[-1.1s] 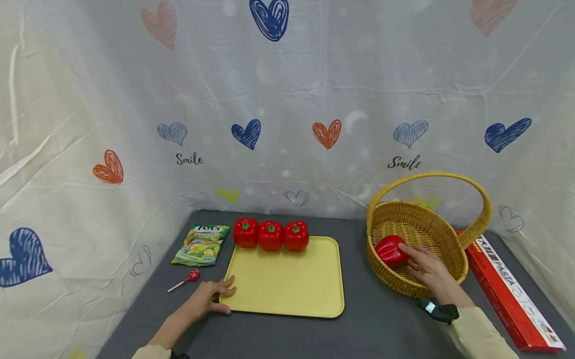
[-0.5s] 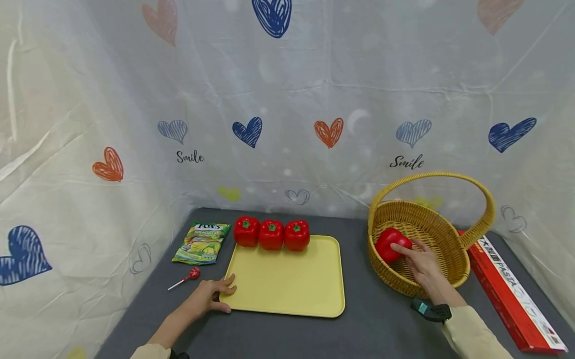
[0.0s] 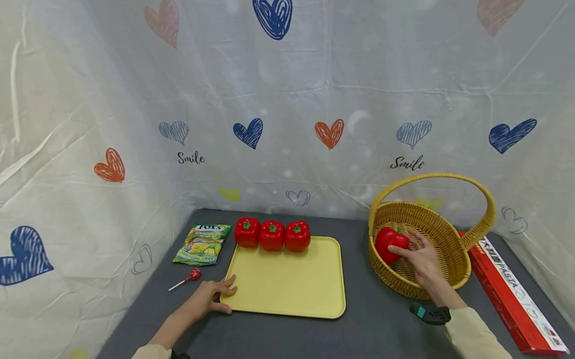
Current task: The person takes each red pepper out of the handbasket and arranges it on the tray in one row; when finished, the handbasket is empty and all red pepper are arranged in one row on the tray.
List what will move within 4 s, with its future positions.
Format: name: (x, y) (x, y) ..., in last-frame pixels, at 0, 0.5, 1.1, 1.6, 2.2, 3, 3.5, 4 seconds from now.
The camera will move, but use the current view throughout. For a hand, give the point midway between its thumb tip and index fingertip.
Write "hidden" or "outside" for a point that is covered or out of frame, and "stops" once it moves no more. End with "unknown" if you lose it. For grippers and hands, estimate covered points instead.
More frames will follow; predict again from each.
red bell pepper: (391, 244) (389, 242) (396, 244) (391, 242) (342, 239) (327, 237) stops
right hand: (397, 236) (395, 239) (403, 241) (395, 239) (344, 237) (328, 235) (324, 233) (336, 225)

